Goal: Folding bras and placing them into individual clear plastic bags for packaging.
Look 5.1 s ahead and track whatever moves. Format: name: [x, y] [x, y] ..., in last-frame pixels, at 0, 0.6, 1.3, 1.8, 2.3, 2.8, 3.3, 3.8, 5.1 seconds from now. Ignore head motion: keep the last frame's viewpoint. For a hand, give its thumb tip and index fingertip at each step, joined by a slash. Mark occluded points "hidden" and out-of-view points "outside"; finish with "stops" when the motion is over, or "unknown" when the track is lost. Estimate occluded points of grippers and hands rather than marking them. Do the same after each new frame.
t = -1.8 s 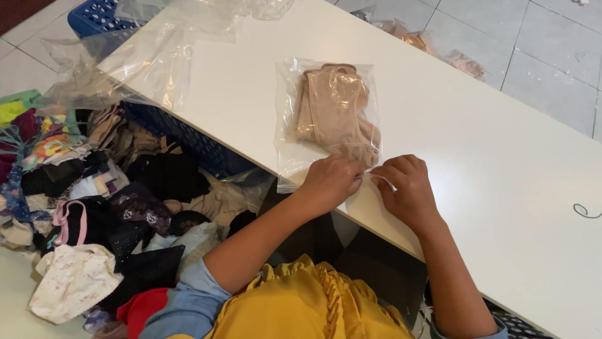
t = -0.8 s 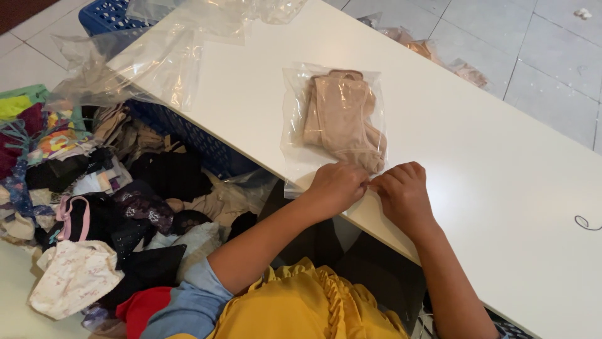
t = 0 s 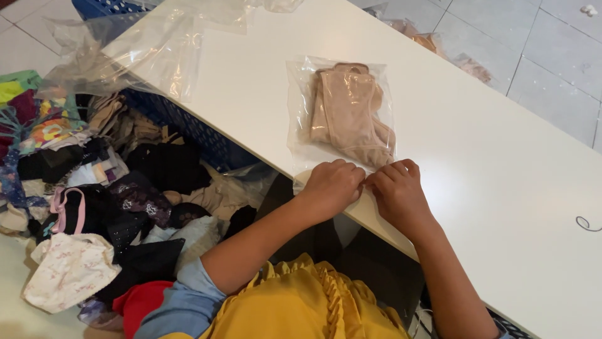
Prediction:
left hand: [355, 186]/[354, 184] [356, 184]/[353, 184] [351, 183]/[349, 186] [353, 183]/[351, 184] [348, 184]/[347, 183] [345, 186]/[341, 186] [344, 188]/[341, 186] [339, 189]/[336, 186] [332, 191]/[330, 188]
right hand: [371, 185]/[370, 185] [372, 182]/[371, 184] [369, 184]/[368, 185] [367, 182]/[366, 186] [373, 181]/[372, 185] [361, 189]/[358, 186] [357, 186]/[358, 187] [367, 189]/[366, 188] [355, 188]/[351, 188]

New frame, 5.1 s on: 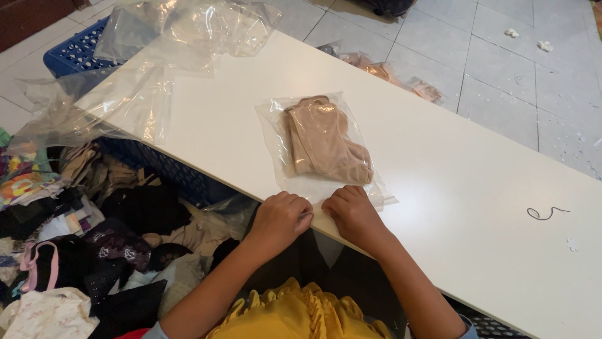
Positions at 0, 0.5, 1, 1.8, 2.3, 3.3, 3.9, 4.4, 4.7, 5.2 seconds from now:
left hand: [309, 214]/[306, 212] [309, 215]/[307, 212] [308, 212]/[305, 211] [307, 215]/[306, 212] [307, 213]/[303, 212] [293, 213]/[291, 212] [291, 206]/[292, 214] [293, 206]/[287, 213] [295, 207]/[287, 212] [329, 213]/[326, 213]
right hand: [329, 209]/[326, 210] [318, 211]/[319, 213] [325, 211]/[323, 211] [323, 210]/[321, 212] [322, 212]/[319, 212] [315, 212]/[317, 212] [324, 208]/[329, 208] [370, 207]/[373, 208] [367, 208]/[386, 214] [332, 212]/[340, 212]

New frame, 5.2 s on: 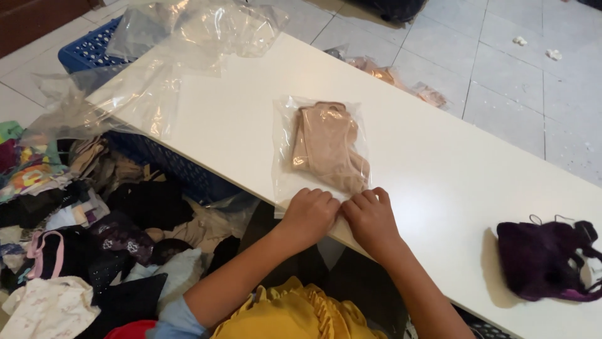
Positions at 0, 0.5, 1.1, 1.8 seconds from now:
beige bra in clear plastic bag: [323, 152] [332, 160] [338, 161] [419, 61]
left hand: [334, 209]/[331, 208] [301, 215]/[299, 211] [308, 175]/[304, 152] [317, 156]/[314, 141]
right hand: [337, 208]/[345, 208] [385, 214]/[379, 213] [369, 160]/[380, 148] [444, 45]/[444, 34]

